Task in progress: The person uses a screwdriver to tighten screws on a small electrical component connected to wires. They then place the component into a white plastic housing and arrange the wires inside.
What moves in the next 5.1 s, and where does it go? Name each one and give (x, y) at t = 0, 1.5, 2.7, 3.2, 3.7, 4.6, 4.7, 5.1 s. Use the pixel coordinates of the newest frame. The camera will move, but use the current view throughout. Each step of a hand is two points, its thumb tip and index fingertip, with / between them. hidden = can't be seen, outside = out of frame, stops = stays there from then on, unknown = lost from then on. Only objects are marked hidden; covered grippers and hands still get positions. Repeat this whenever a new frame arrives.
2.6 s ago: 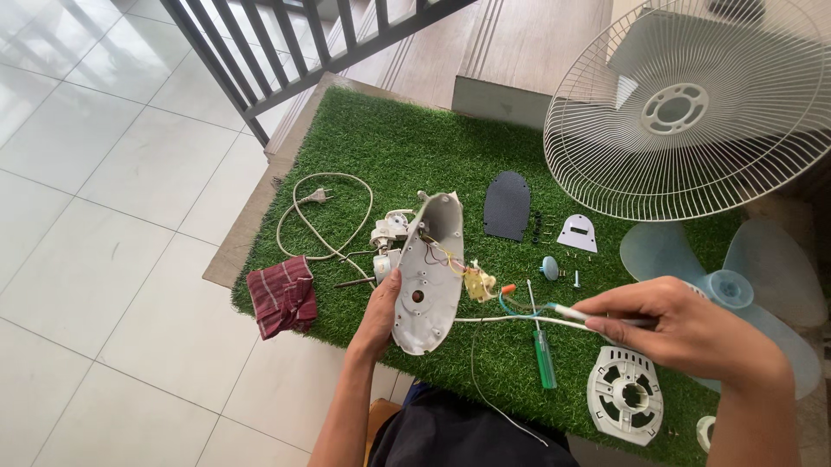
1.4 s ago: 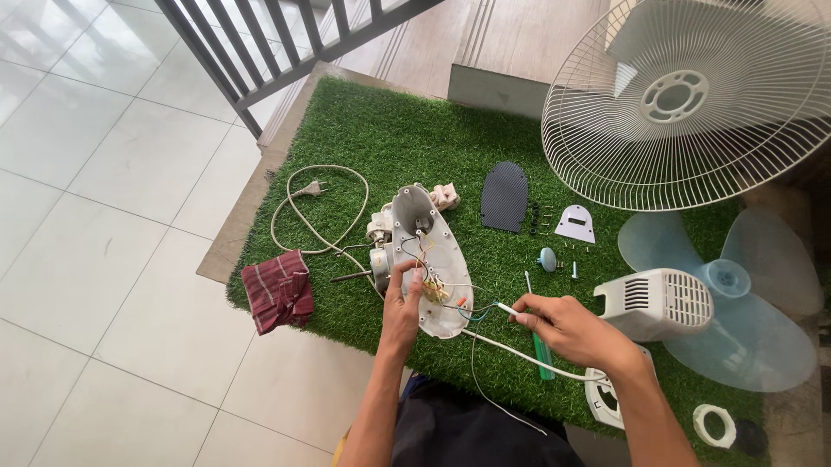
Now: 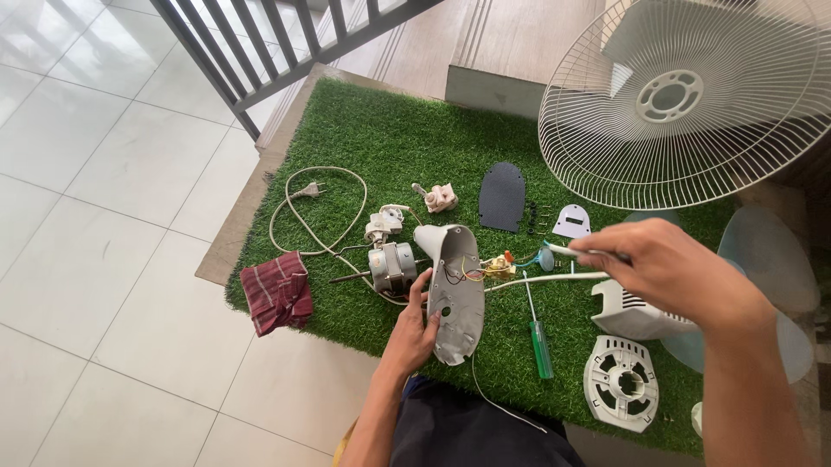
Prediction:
white plastic fan housing: (456, 293) (433, 276) (419, 243) (417, 251) (421, 240) stops
small yellowish switch with wires: (499, 265) (435, 283) (407, 246) (403, 240) (403, 246) (423, 236) stops
white power cord with plug: (539, 278) (485, 291) (491, 314) (490, 311) (488, 312) (494, 316) stops
left hand: (437, 311)/(429, 268) (417, 279)/(421, 251) (400, 265)/(391, 246) (408, 252)/(391, 245) (411, 254)/(391, 232) (415, 244)/(408, 229) (421, 246)/(414, 232) (424, 241)/(412, 224)
right hand: (580, 261)/(565, 241) (455, 239)/(445, 235) (462, 257)/(459, 257) (458, 266)/(458, 263) (456, 258)/(463, 261) (461, 261)/(457, 267) stops

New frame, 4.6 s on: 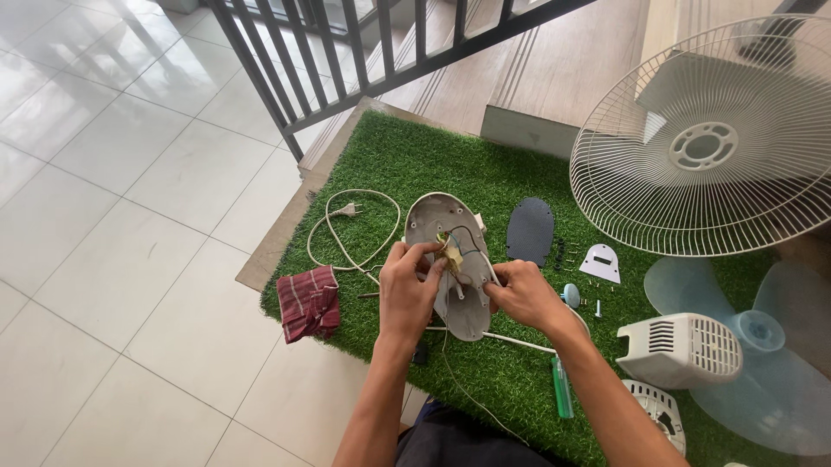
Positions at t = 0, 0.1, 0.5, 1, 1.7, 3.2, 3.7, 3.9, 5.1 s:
white plastic fan housing: (449, 263) (449, 262) (451, 260) (450, 267) (452, 261) (459, 253) (416, 257) (397, 255) (414, 239)
small yellowish switch with wires: (452, 256) (457, 260) (457, 257) (454, 258) (460, 274) (462, 270) (456, 267) (457, 268) (426, 279)
white power cord with plug: (514, 341) (515, 342) (517, 342) (518, 342) (520, 342) (518, 341) (525, 344) (521, 357) (500, 356)
left hand: (444, 262)/(438, 248) (450, 264)/(444, 251) (452, 260)/(442, 243) (452, 259)/(444, 241) (459, 274)/(451, 257) (448, 273)/(442, 259) (471, 284)/(468, 243) (470, 286)/(466, 244) (425, 298)/(447, 283)
right hand: (485, 284)/(481, 289) (484, 284)/(480, 290) (485, 284)/(482, 291) (481, 288)/(480, 289) (486, 284)/(484, 288) (485, 286)/(483, 291) (540, 272)/(530, 272) (566, 276)/(549, 276) (479, 265)/(472, 255)

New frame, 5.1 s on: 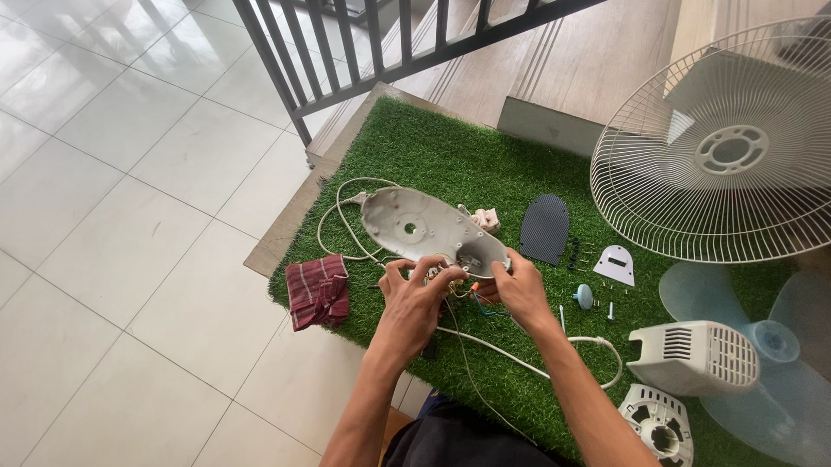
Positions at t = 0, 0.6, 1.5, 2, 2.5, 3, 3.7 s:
white plastic fan housing: (431, 232) (455, 231) (466, 244) (460, 249) (465, 250) (483, 254) (493, 244)
small yellowish switch with wires: (441, 274) (454, 278) (452, 248) (447, 253) (448, 251) (471, 262) (488, 259)
white power cord with plug: (509, 355) (509, 355) (524, 361) (492, 341) (482, 354) (480, 375) (485, 346)
left hand: (440, 293)/(463, 279) (466, 285)/(473, 258) (449, 254)/(444, 236) (437, 252)/(435, 249) (439, 259)/(443, 255) (459, 258)/(453, 268) (479, 256)/(471, 256)
right hand: (495, 261)/(487, 250) (515, 270)/(504, 260) (506, 304)/(509, 287) (498, 310)/(504, 292) (490, 325)/(498, 314) (482, 329)/(494, 325) (507, 360)/(494, 362)

